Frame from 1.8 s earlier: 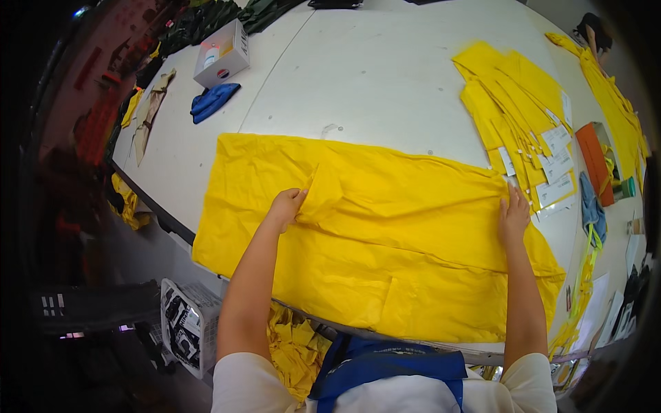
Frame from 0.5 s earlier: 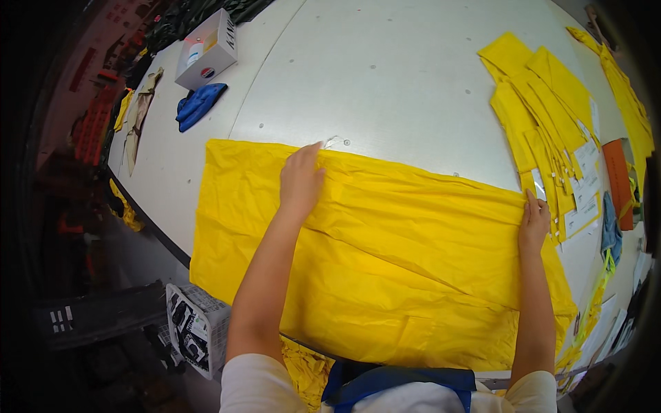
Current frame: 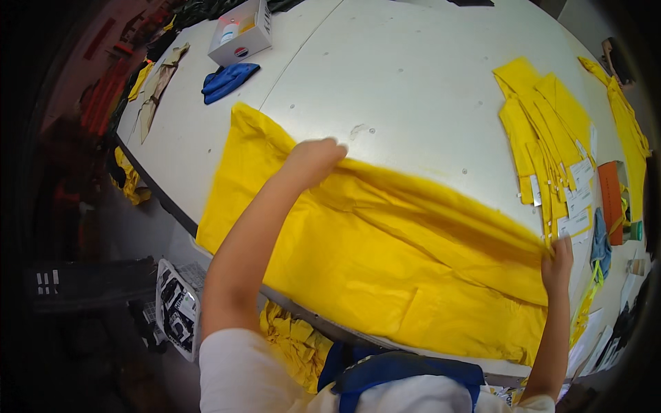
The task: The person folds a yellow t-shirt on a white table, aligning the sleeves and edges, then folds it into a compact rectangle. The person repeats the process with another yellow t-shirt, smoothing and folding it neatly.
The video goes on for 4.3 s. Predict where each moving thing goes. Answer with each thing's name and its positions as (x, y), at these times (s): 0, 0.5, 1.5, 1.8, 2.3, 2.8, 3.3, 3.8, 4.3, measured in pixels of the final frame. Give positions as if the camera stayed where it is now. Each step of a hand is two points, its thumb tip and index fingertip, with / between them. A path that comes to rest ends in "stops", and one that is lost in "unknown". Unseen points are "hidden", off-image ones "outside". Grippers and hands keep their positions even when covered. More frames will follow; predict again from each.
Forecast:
yellow garment: (382, 253) (406, 294) (414, 297) (409, 296) (414, 299) (388, 285) (363, 266) (380, 304) (505, 300)
left hand: (333, 162)/(333, 159) (346, 307)/(345, 278) (416, 323)/(420, 300) (442, 306)/(441, 285) (445, 249)/(442, 241) (323, 280)/(302, 264) (238, 238)/(235, 229) (349, 368)/(366, 300) (497, 352)/(520, 338)
right hand: (548, 256)/(554, 249) (477, 352)/(481, 345) (463, 291)/(468, 270) (470, 282)/(476, 265) (477, 279)/(485, 278) (412, 308)/(422, 279) (396, 323)/(412, 292) (378, 323)/(386, 301) (424, 382)/(421, 363)

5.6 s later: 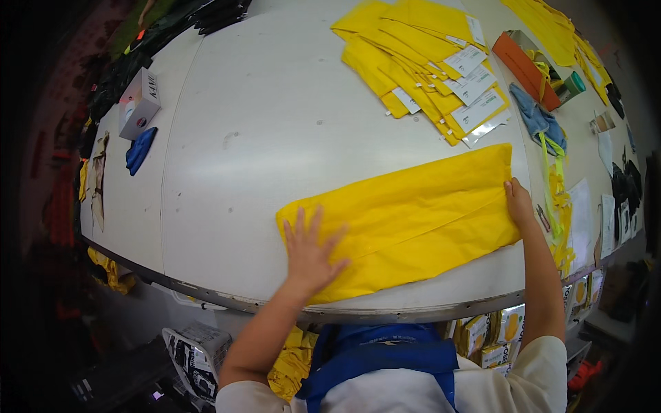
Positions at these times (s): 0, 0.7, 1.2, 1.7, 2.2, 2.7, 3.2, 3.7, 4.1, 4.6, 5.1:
yellow garment: (405, 222) (400, 227) (462, 212) (461, 204) (453, 211) (418, 219) (415, 233) (408, 251) (458, 232) (477, 230) (424, 245)
yellow pouch with white label: (379, 81) (379, 81) (379, 81) (379, 81) (379, 81) (379, 81) (379, 81) (379, 81) (379, 81) (366, 111) (324, 231)
left hand: (338, 248)/(331, 220) (302, 256)/(288, 240) (509, 214)/(484, 175) (418, 266)/(432, 238) (391, 257)/(421, 235) (386, 256)/(369, 239) (399, 269)/(393, 252) (418, 269)/(417, 260) (379, 161)/(382, 161) (361, 163)/(358, 151) (368, 305)/(352, 275)
right hand: (506, 182)/(510, 187) (389, 225)/(399, 196) (399, 217)/(400, 193) (411, 218)/(412, 197) (503, 226)/(506, 218) (481, 216)/(488, 191) (453, 240)/(440, 222) (417, 296)/(439, 243) (463, 266)/(487, 234) (479, 253)/(491, 225) (432, 264)/(422, 236)

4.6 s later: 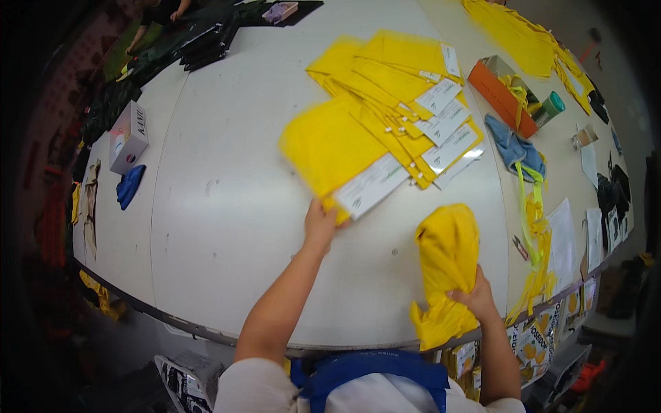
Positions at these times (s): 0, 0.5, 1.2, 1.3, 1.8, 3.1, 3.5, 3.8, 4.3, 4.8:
yellow garment: (447, 271) (391, 290) (370, 308) (370, 308) (383, 302) (400, 310) (410, 313) (415, 311) (381, 283) (372, 287)
yellow pouch with white label: (339, 160) (295, 282) (268, 341) (268, 341) (268, 341) (268, 341) (268, 341) (268, 341) (318, 271) (322, 247)
left hand: (335, 209)/(333, 198) (341, 342)/(323, 319) (343, 377)/(344, 377) (328, 380)/(323, 377) (350, 372)/(346, 366) (370, 388)/(373, 382) (336, 345)/(333, 334) (353, 381)/(355, 372) (312, 286)/(298, 278) (285, 232)/(280, 219)
right hand: (449, 292)/(463, 263) (397, 308)/(390, 281) (383, 303)/(372, 282) (390, 297)/(375, 280) (391, 299)/(387, 275) (430, 293)/(394, 284) (427, 307)/(398, 289) (413, 301)/(393, 280) (385, 294)/(393, 262) (380, 304)/(393, 268)

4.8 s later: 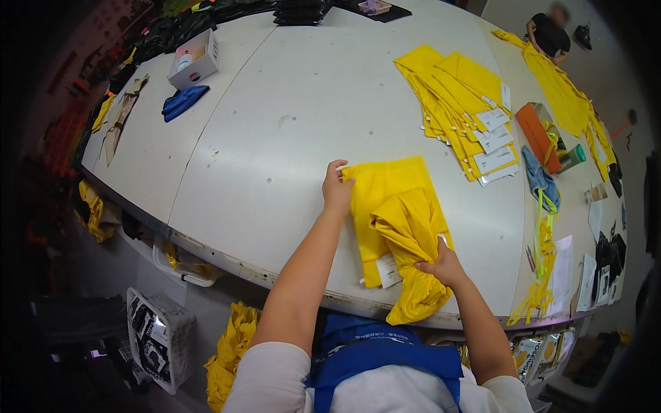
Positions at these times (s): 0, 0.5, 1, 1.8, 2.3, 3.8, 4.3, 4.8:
yellow garment: (413, 251) (435, 241) (433, 244) (423, 274) (421, 287) (431, 255) (411, 270) (408, 279)
yellow pouch with white label: (380, 201) (381, 215) (384, 217) (391, 196) (405, 211) (453, 200) (419, 212) (409, 220)
left hand: (350, 180)/(348, 168) (372, 264)/(356, 234) (372, 265)/(367, 238) (375, 246)/(398, 227) (412, 279)/(426, 259) (410, 275)/(413, 250) (392, 258)/(396, 254) (392, 282)/(392, 257)
right hand: (418, 266)/(433, 239) (438, 255)/(449, 233) (437, 254)/(448, 234) (443, 287)/(446, 257) (424, 279)/(440, 243) (449, 226)/(456, 210) (434, 233)/(438, 219) (416, 238)/(422, 216)

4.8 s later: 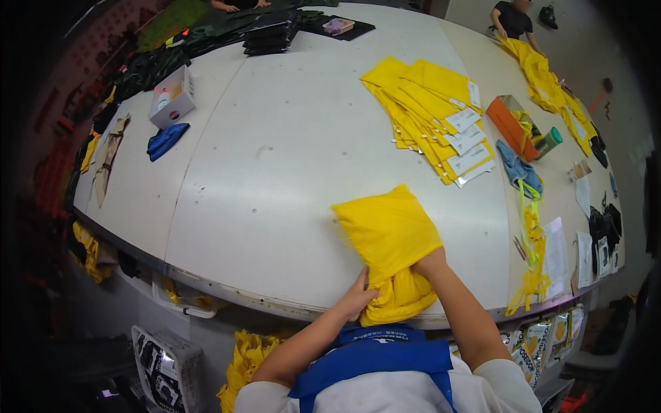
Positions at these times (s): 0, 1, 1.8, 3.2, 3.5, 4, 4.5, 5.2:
yellow garment: (398, 287) (395, 296) (355, 282) (398, 298) (396, 298) (399, 277) (406, 295) (412, 300)
yellow pouch with white label: (388, 231) (398, 240) (403, 280) (419, 305) (420, 307) (419, 284) (429, 307) (434, 309)
left hand: (382, 292)/(380, 268) (388, 296)/(381, 279) (336, 265)/(331, 257) (361, 294)/(362, 286) (366, 296)/(372, 288) (373, 270)/(372, 248) (379, 282)/(377, 273) (390, 284)/(397, 275)
right hand: (400, 248)/(402, 225) (400, 233)/(411, 220) (366, 249)/(369, 231) (417, 291)/(404, 270) (411, 283)/(402, 264) (421, 232)/(418, 216) (412, 263)/(410, 245) (429, 261)/(424, 256)

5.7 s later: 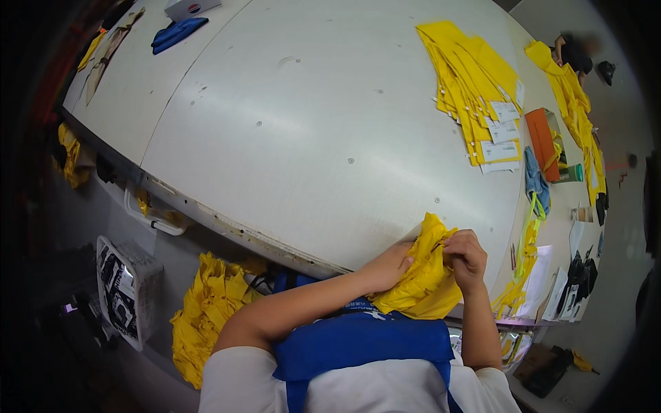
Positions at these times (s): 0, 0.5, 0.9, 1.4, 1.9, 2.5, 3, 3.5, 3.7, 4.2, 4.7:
yellow garment: (421, 279) (423, 276) (419, 278) (418, 280) (417, 282) (413, 278) (403, 282) (398, 280) (399, 279) (396, 275) (392, 268)
yellow pouch with white label: (434, 293) (440, 291) (442, 293) (442, 296) (440, 298) (440, 294) (440, 291) (439, 287) (436, 285) (434, 279) (434, 270)
left hand: (413, 257)/(417, 243) (407, 257)/(407, 245) (414, 250)/(420, 251) (419, 264)/(413, 260) (419, 265)/(412, 263) (399, 250)/(399, 249) (401, 233)/(399, 228) (398, 231)/(400, 224) (403, 233)/(404, 230) (406, 221)/(405, 218) (372, 233)/(370, 228)
right hand: (454, 251)/(448, 250) (441, 238)/(450, 211) (437, 251)/(433, 225) (439, 250)/(441, 235) (438, 251)/(439, 241) (442, 248)/(437, 233) (420, 248)/(416, 235) (416, 252)/(419, 235) (417, 237)/(431, 218) (408, 235)/(414, 225) (408, 224)/(420, 211)

